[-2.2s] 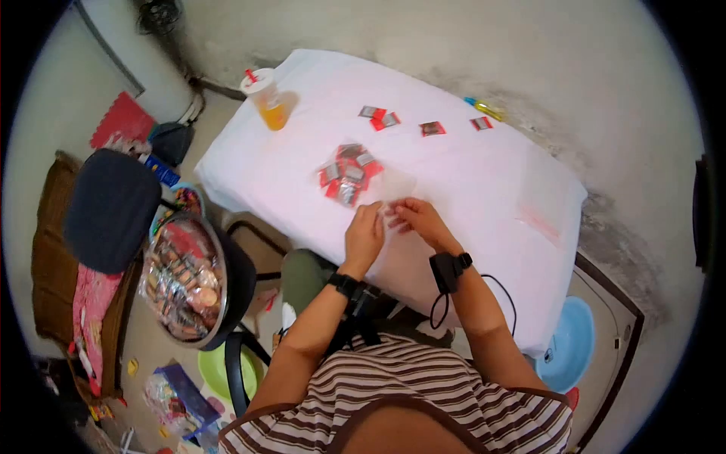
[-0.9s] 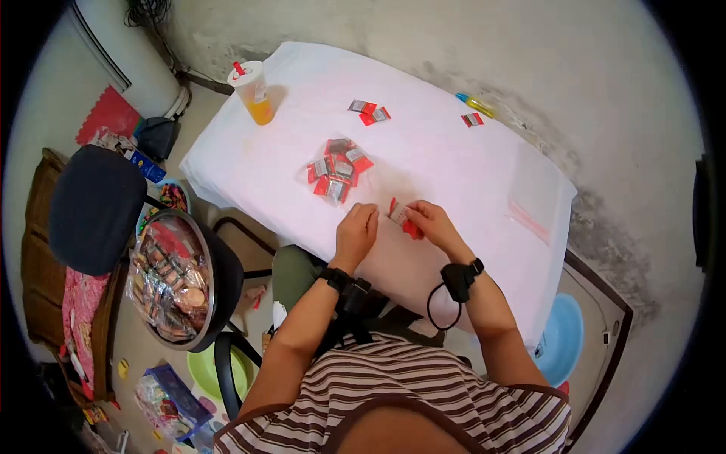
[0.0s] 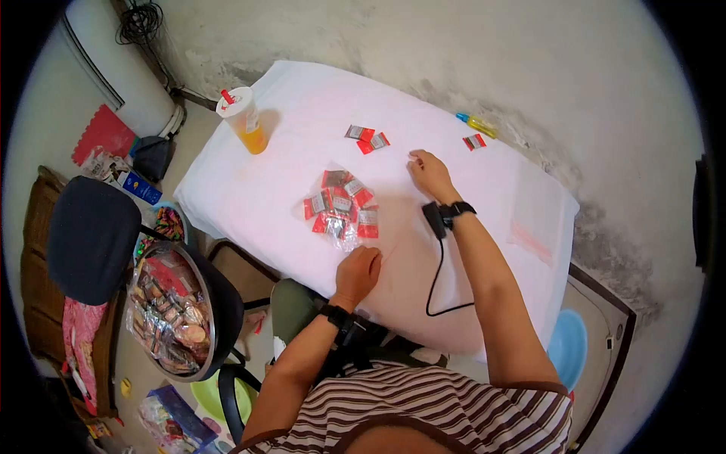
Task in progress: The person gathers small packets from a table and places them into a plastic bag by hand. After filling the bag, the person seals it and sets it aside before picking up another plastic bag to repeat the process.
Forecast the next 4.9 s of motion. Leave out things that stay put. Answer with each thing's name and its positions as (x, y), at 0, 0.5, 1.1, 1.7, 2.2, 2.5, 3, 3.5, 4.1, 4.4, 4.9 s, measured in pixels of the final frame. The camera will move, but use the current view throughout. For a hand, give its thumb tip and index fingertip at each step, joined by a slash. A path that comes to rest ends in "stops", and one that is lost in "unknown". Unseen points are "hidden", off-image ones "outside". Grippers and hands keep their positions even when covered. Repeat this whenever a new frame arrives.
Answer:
small red and grey packet: (373, 143) (374, 146) (401, 253) (371, 235) (371, 235) (371, 235) (371, 235) hidden hidden hidden hidden
small red and grey packet: (474, 142) (474, 142) (474, 142) (474, 142) (476, 142) (468, 144) (401, 258) (371, 228) (370, 237) stops
small red and grey packet: (360, 133) (360, 133) (360, 133) (360, 133) (360, 133) (360, 133) (360, 133) (360, 133) (360, 133) (360, 133) (393, 160)
right hand: (411, 160)/(412, 151) (386, 145)/(389, 137) (417, 250)/(417, 248) (439, 235)/(433, 229) (477, 155)/(479, 138) (469, 143)/(469, 141) (402, 260)/(394, 250) (393, 241)/(386, 227) (393, 248)/(384, 249) (376, 131)/(380, 124) (401, 152)/(396, 154)

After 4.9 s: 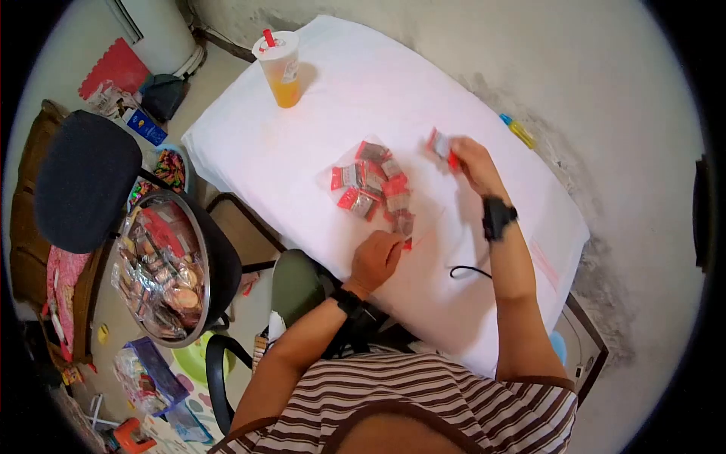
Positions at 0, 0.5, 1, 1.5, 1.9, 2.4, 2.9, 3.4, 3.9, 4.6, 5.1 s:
clear zip plastic bag: (380, 193) (381, 196) (381, 206) (431, 215) (429, 231) (433, 233) (433, 234) (434, 233) (433, 230) (434, 228) (438, 237)
small red and grey packet: (442, 149) (401, 225) hidden hidden hidden hidden hidden hidden hidden hidden hidden
left hand: (399, 242)/(399, 236) (403, 244)/(403, 237) (394, 269)/(394, 255) (380, 196)/(389, 185) (387, 170)/(394, 170) (394, 181)/(397, 175) (389, 177)/(391, 171) (388, 174)/(392, 171) (383, 172)/(383, 170) (385, 168)/(384, 170) (492, 213)/(492, 190)
right hand: (453, 143)/(445, 143) (417, 223)/(414, 213) (443, 225)/(436, 218) (489, 208)/(480, 191) (499, 200)/(496, 198) (501, 203)/(497, 198) (501, 206)/(497, 199) (501, 204)/(498, 197) (503, 203)/(498, 200) (502, 197)/(499, 198) (496, 201)/(494, 199)

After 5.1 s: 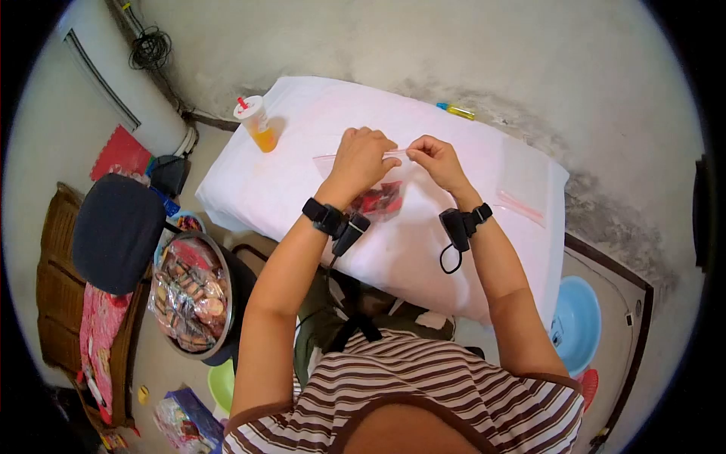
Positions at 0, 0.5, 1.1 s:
left hand: (397, 155)/(393, 141) (341, 147)/(337, 146) (337, 206)/(344, 203)
right hand: (408, 151)/(408, 151) (412, 140)/(412, 141) (421, 199)/(422, 197)

